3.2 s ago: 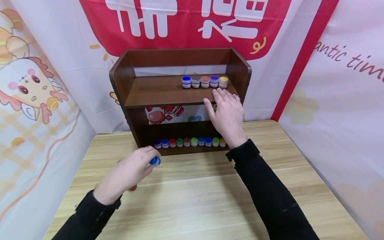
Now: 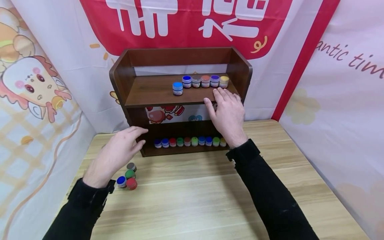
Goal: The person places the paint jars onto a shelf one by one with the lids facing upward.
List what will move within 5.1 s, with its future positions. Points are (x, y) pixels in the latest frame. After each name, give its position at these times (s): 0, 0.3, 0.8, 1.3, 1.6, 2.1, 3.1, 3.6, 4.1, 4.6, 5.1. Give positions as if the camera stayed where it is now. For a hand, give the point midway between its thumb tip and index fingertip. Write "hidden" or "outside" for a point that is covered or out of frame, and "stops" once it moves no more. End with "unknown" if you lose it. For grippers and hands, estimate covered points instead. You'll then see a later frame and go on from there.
brown-lidded paint jar: (131, 167) (131, 167) (131, 167) (133, 165) (137, 164) (151, 167) (153, 172) (154, 171) (156, 173) (154, 153) (158, 124)
left hand: (144, 137) (141, 151) (136, 162) (135, 166) (140, 164) (152, 168) (154, 175) (155, 172) (157, 174) (157, 155) (158, 124)

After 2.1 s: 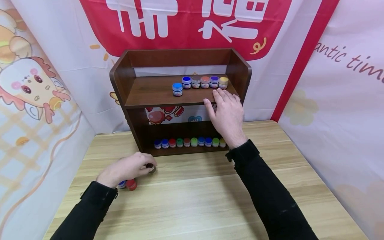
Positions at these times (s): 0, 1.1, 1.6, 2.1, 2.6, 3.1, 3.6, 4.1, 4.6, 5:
brown-lidded paint jar: (151, 167) (153, 173) (154, 172) (155, 173) (155, 153) (158, 124) (161, 99) (165, 93) (169, 91) (167, 90)
left hand: (152, 169) (154, 175) (155, 172) (157, 175) (157, 155) (158, 125) (161, 97) (165, 90) (168, 87) (158, 95)

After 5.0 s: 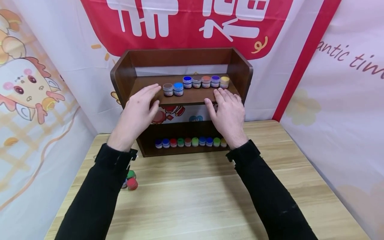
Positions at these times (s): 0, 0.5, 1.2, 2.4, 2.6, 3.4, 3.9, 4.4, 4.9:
green-lidded paint jar: (131, 175) (131, 175) (131, 175) (131, 172) (132, 170) (141, 138) (146, 110) (154, 97) (155, 93)
left hand: (158, 94) (147, 116) (141, 155) (132, 173) (133, 171) (141, 139) (146, 110) (152, 94) (154, 90)

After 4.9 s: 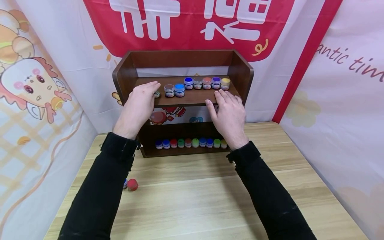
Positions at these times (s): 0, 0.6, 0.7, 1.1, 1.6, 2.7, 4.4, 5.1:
dark blue-lidded paint jar: (125, 184) (125, 184) (125, 184) (125, 184) (125, 184) (122, 181) (147, 102) (151, 93)
left hand: (155, 90) (157, 91) (156, 93) (146, 110) (141, 134) (125, 183) (147, 99) (150, 91)

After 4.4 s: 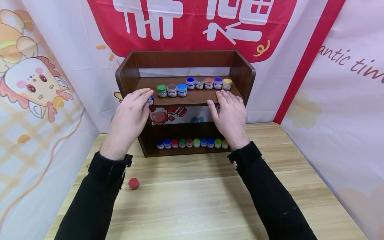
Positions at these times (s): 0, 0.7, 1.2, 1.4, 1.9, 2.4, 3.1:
dark blue-lidded paint jar: (150, 101) (153, 93) stops
red-lidded paint jar: (134, 183) (134, 183) (134, 183) (134, 183) (134, 183) (134, 182) (141, 176)
left hand: (149, 98) (153, 91) (149, 120) (149, 137) (144, 176) (134, 186) (143, 178)

